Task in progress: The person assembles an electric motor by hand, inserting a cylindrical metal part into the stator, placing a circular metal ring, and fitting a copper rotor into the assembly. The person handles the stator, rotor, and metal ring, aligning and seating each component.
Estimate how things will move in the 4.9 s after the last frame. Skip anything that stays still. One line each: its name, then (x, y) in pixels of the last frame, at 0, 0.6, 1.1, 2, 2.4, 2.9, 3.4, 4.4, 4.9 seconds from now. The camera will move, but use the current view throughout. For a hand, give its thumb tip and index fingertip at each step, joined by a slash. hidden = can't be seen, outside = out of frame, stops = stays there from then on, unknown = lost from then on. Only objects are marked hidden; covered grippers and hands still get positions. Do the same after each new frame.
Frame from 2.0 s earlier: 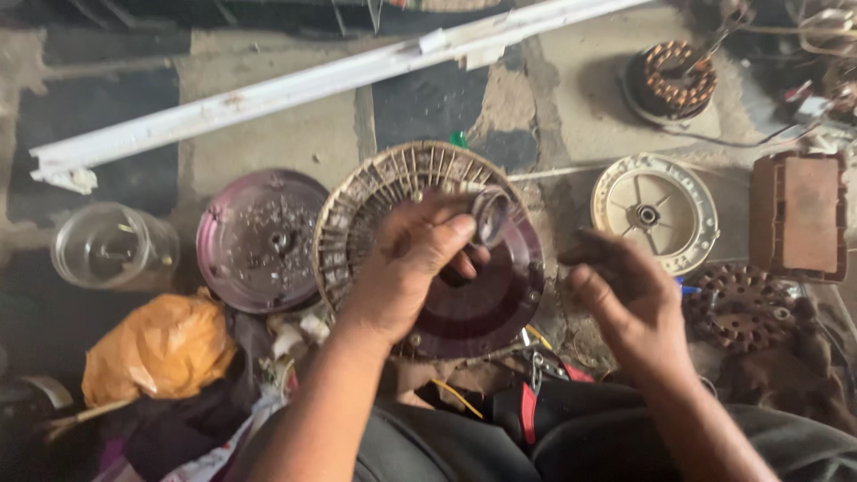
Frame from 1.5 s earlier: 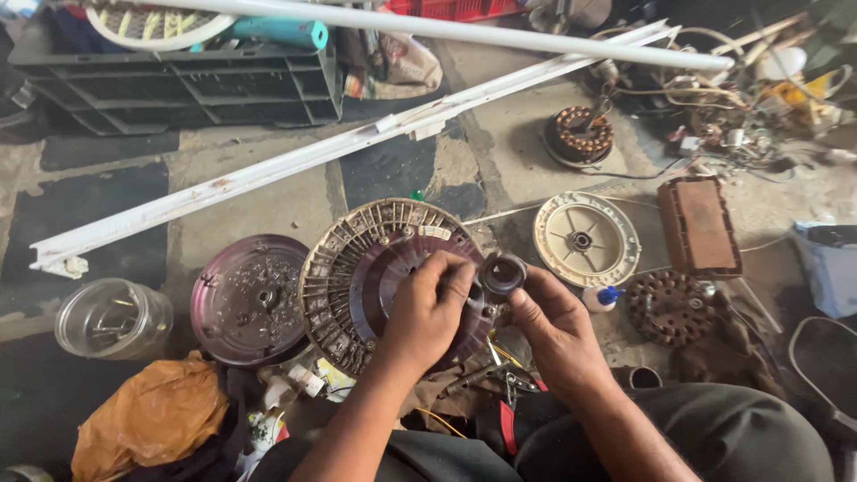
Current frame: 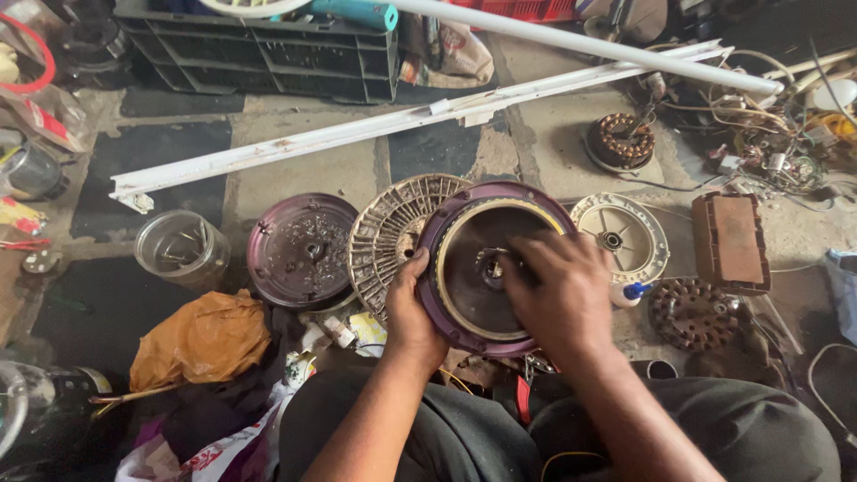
purple motor housing with metal rotor ring: (493, 268) (512, 290) (497, 294) (496, 295) (496, 300) (584, 359) (602, 384) (477, 242) (477, 261)
small cylindrical metal bearing hub: (495, 268) (504, 290) (507, 292) (506, 293) (494, 299) (578, 357) (597, 387) (566, 302) (534, 269)
left hand: (418, 254)/(448, 240) (445, 258)/(466, 252) (501, 310)/(510, 271) (509, 304)/(507, 272) (412, 257)/(398, 249) (538, 359)/(536, 349) (558, 369)/(549, 376) (430, 223)/(433, 243) (429, 207)/(410, 203)
right hand: (509, 260)/(516, 242) (553, 313)/(534, 303) (534, 319)/(523, 300) (534, 324)/(526, 297) (552, 330)/(530, 304) (642, 390)/(681, 344) (597, 412)/(615, 359) (552, 304)/(566, 286) (531, 295)/(547, 242)

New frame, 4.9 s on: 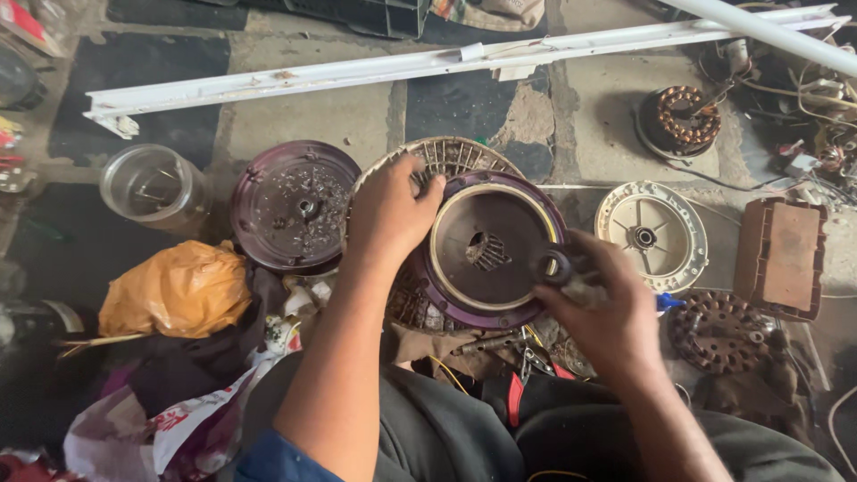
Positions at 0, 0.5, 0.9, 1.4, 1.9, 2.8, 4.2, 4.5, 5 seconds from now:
purple motor housing with metal rotor ring: (489, 249) (493, 252) (492, 251) (465, 222) (460, 231) (452, 232) (461, 222) stops
small cylindrical metal bearing hub: (553, 268) (491, 253) (490, 252) (546, 170) (530, 199) (452, 230) (458, 224) stops
left hand: (441, 178)/(420, 169) (450, 195)/(429, 201) (469, 208)/(436, 214) (425, 178)/(400, 178) (421, 192)/(395, 187) (413, 192)/(386, 196) (438, 171)/(415, 147) (436, 173)/(414, 148) (418, 151)/(433, 161)
right hand: (544, 296)/(574, 239) (495, 283)/(500, 223) (489, 276)/(502, 227) (532, 193)/(555, 156) (519, 223)/(536, 188) (463, 255)/(451, 209) (462, 251)/(472, 202) stops

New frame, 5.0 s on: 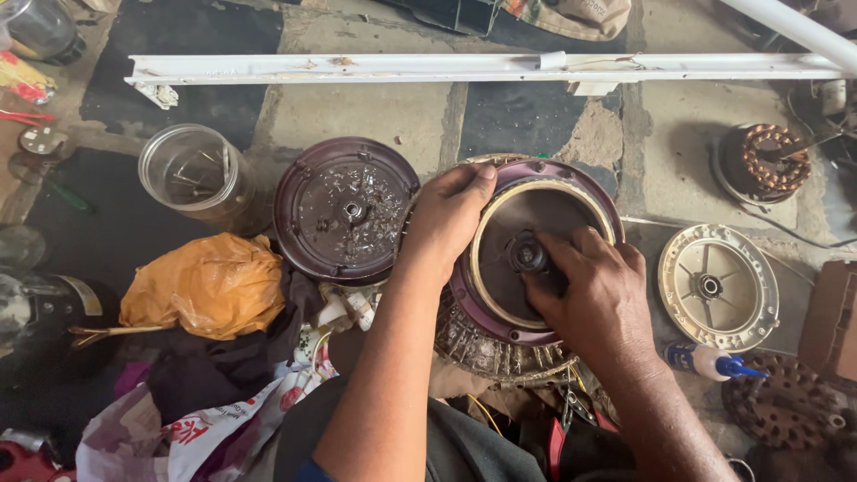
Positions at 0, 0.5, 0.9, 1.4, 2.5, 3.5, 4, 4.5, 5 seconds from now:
right hand: (530, 281)/(544, 234) (528, 288)/(538, 233) (573, 266)/(602, 216) (655, 333)/(671, 313) (579, 337)/(588, 319) (601, 311)/(628, 267) (521, 279)/(560, 255) stops

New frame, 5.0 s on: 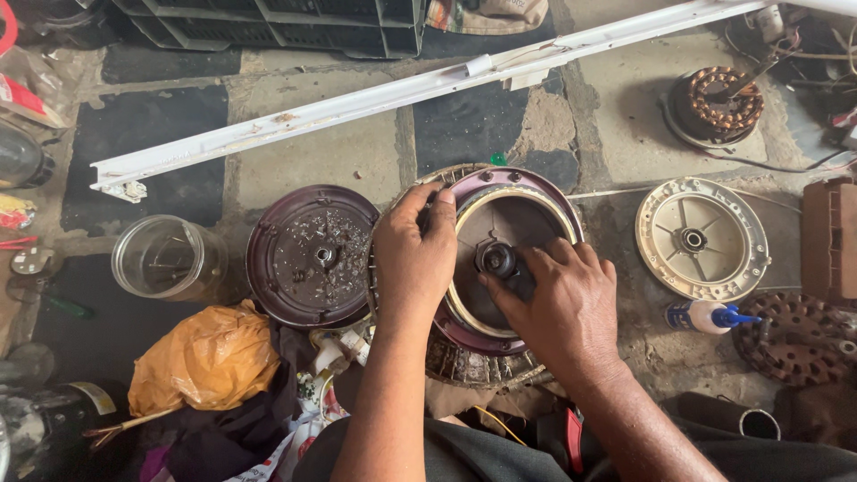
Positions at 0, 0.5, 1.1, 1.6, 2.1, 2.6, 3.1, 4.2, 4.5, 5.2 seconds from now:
left hand: (447, 190)/(442, 186) (447, 192)/(443, 186) (448, 191)/(443, 187) (448, 189)/(444, 186) (444, 193)/(440, 187) (443, 192)/(439, 185) (444, 193)/(441, 190) (444, 188)/(439, 187) (438, 191)/(434, 187) (528, 285)/(487, 231)
right hand: (486, 286)/(523, 255) (488, 289)/(516, 247) (485, 288)/(514, 250) (483, 287)/(514, 248) (512, 271)/(537, 238) (666, 264)/(680, 240) (520, 295)/(530, 240) (494, 295)/(521, 254) (537, 275)/(577, 227) (549, 275)/(578, 235)

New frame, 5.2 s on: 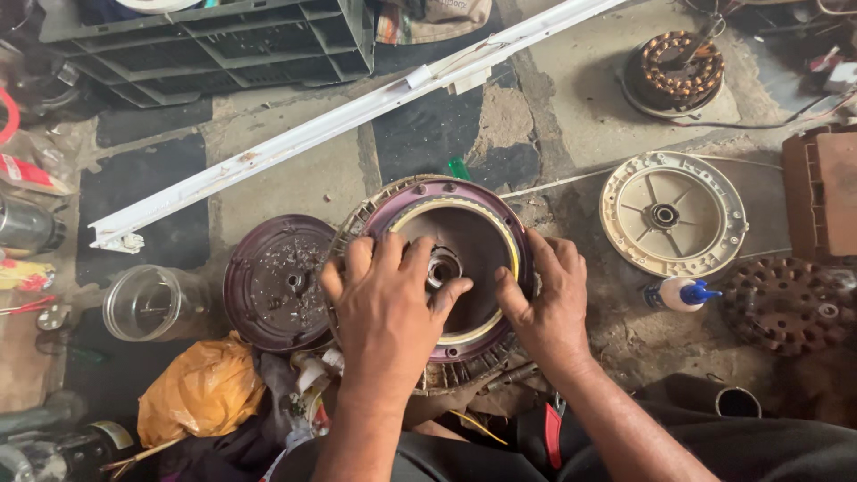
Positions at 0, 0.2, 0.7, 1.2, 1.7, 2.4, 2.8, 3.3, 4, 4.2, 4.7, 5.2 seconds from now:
left hand: (470, 290)/(424, 242) (470, 296)/(425, 249) (455, 290)/(429, 252) (453, 288)/(426, 254) (451, 290)/(428, 255) (451, 290)/(427, 257) (447, 290)/(431, 250) (447, 290)/(434, 246) (377, 211)/(396, 231) (376, 208)/(391, 214) (391, 205)/(409, 217) (391, 201)/(410, 226)
right hand: (501, 274)/(526, 231) (498, 272)/(524, 230) (498, 271)/(525, 228) (496, 272)/(523, 228) (495, 270)/(523, 229) (496, 269)/(524, 228) (495, 269)/(525, 229) (496, 269)/(524, 228) (505, 271)/(526, 228) (503, 276)/(542, 220) (465, 292)/(462, 236) (457, 286)/(466, 237)

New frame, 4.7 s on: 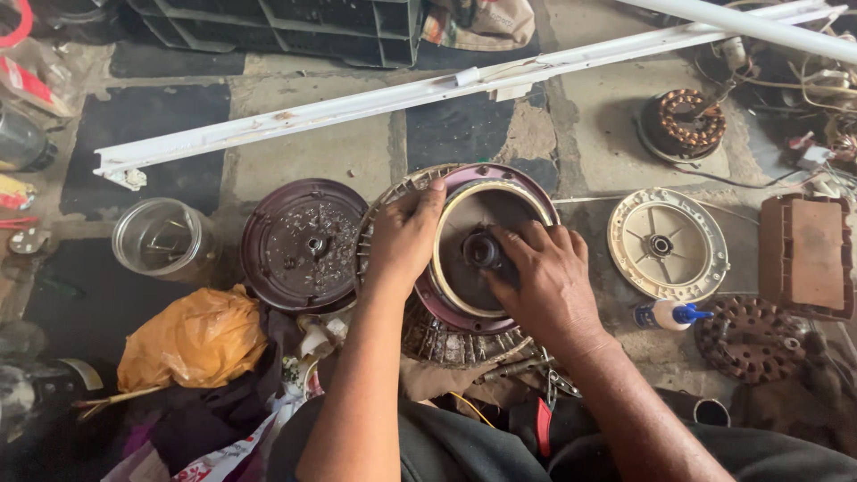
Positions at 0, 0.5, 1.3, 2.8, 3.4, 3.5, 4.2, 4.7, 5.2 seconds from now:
right hand: (490, 278)/(498, 226) (483, 272)/(499, 228) (483, 276)/(494, 230) (469, 263)/(504, 240) (468, 266)/(505, 243) (470, 272)/(504, 245) (510, 277)/(509, 248) (498, 276)/(498, 260) (494, 277)/(500, 263)

